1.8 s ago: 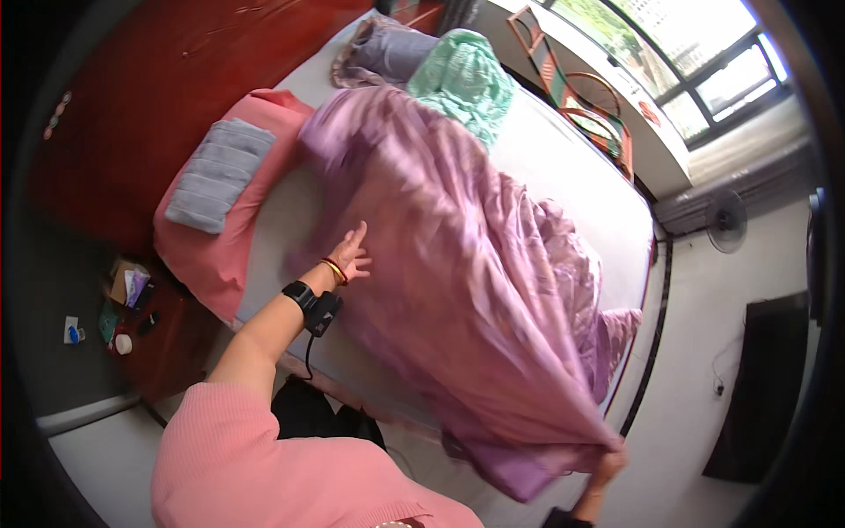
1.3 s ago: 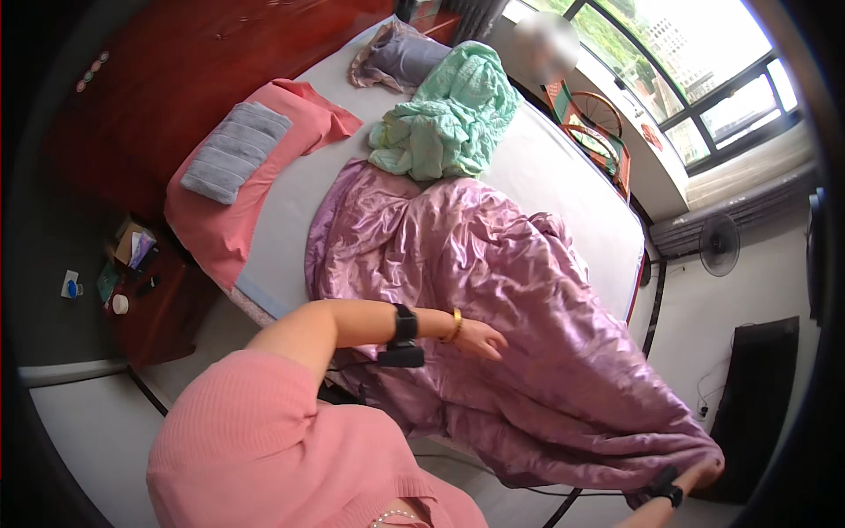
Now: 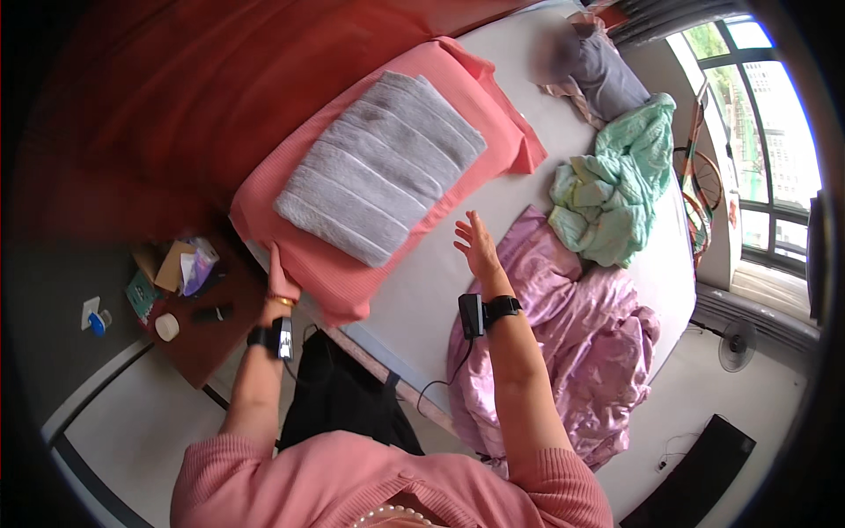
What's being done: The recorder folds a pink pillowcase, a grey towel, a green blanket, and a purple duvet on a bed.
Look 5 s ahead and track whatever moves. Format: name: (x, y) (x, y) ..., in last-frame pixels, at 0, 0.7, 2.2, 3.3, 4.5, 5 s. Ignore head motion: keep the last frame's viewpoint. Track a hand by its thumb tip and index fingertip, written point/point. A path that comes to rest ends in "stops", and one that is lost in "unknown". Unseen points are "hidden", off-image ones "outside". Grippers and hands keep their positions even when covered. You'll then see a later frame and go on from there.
pink pillow: (396, 251) (462, 123) (433, 111) stops
grey-purple frilled pillow: (597, 73) (597, 73) (597, 73) (555, 124) (545, 122) (561, 79)
left hand: (270, 243)/(292, 235) (355, 153)/(342, 119) (380, 150)/(353, 110) (377, 148)/(355, 108) (384, 149)/(360, 111) (389, 145)/(367, 105)
right hand: (477, 214)/(466, 215) (428, 218)/(421, 221) (540, 78)/(540, 83) (578, 151)/(566, 153) (555, 160)/(557, 177) (628, 75)/(632, 71)

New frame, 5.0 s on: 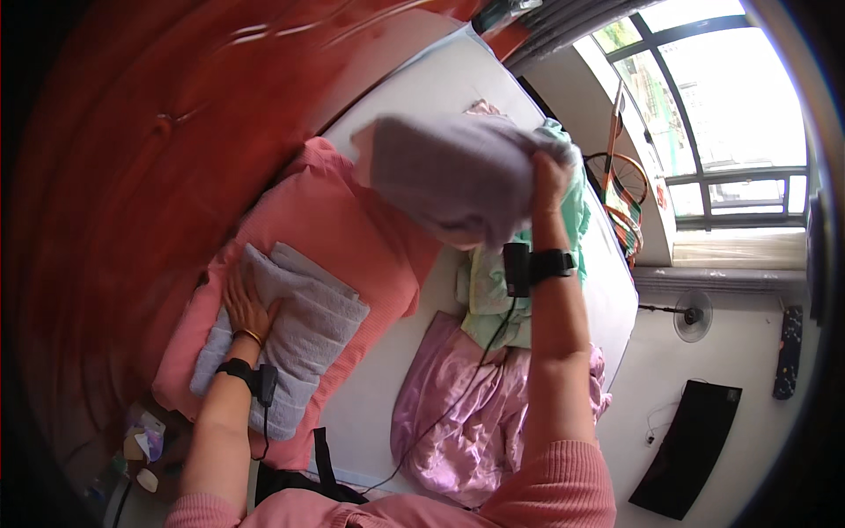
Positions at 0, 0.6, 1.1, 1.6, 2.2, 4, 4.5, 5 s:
grey-purple frilled pillow: (456, 174) (392, 148) (403, 137) (426, 143) stops
mint green quilted blanket: (508, 297) (508, 297) (508, 297) (515, 261) (546, 433) (571, 483) (559, 415) (555, 431)
left hand: (280, 298)/(245, 266) (271, 304)/(234, 271) (278, 304)/(243, 270) (274, 287)/(244, 258) (403, 420)/(387, 410) outside (518, 496)/(512, 486) (486, 510)/(476, 500)
right hand: (540, 154)/(544, 147) (448, 209)/(470, 201) (406, 182)/(441, 157) (455, 319)/(453, 310) outside/(398, 524) (621, 489)/(621, 485) (574, 522)/(571, 518) (512, 470)/(526, 457)

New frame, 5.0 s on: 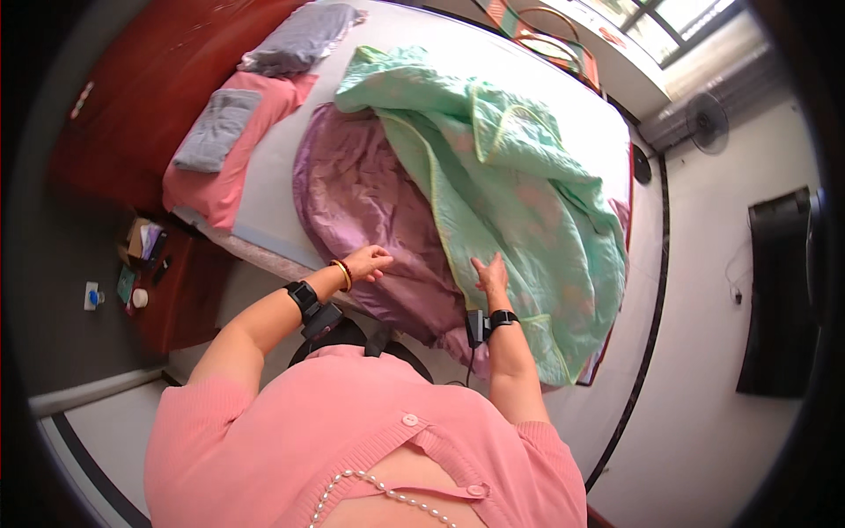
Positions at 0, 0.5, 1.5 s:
left hand: (391, 258)/(388, 257) (371, 252)/(370, 253) (403, 232)/(399, 233)
right hand: (475, 261)/(499, 252) (451, 267)/(464, 252) (445, 247)/(444, 239)

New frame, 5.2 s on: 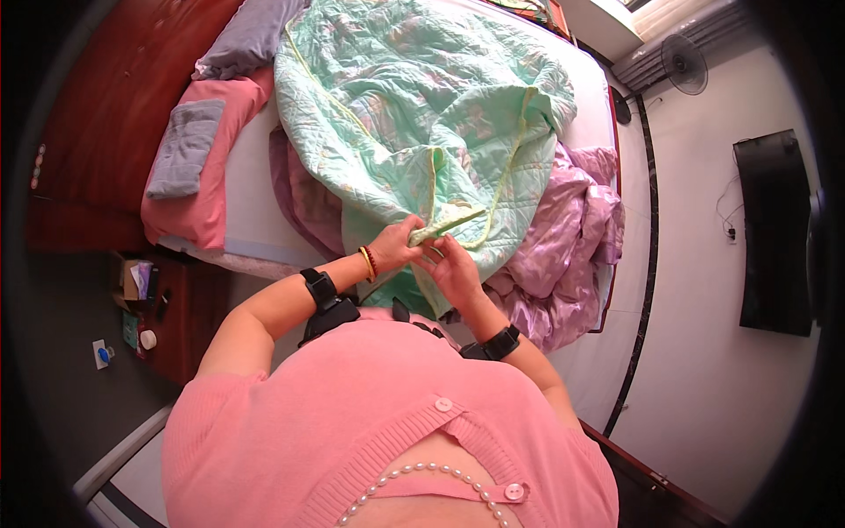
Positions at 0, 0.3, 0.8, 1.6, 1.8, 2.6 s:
mint green quilted blanket: (422, 125) (417, 133) (404, 147) (408, 155) (411, 159) (401, 156)
left hand: (423, 249)/(422, 229) (405, 270)/(413, 255) (388, 290)/(397, 277) (408, 236)/(416, 220) (401, 215)/(404, 205) (413, 248)/(410, 229)
right hand: (450, 240)/(439, 237) (465, 236)/(449, 235) (476, 244)/(464, 243) (489, 245)/(490, 235) (486, 245)/(495, 224) (425, 224)/(414, 204)

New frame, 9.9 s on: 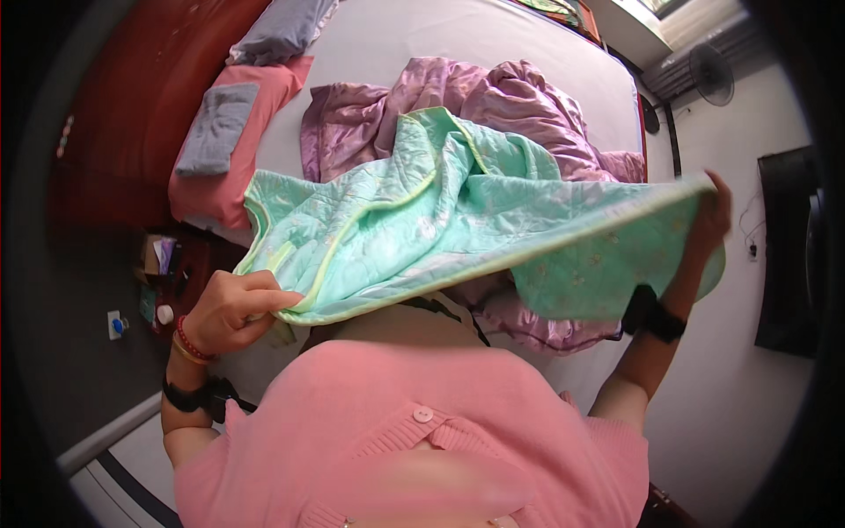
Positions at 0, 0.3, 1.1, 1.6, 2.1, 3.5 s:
mint green quilted blanket: (442, 224) (357, 254) (341, 102) (490, 168) (468, 182) (365, 153)
left hand: (269, 314)/(293, 297) (262, 359)/(287, 348) (153, 25)/(166, 2) (308, 265)/(320, 259) (350, 290)/(355, 281) (375, 213)/(389, 212)
right hand: (707, 186)/(710, 172) (419, 199)/(408, 196) unknown

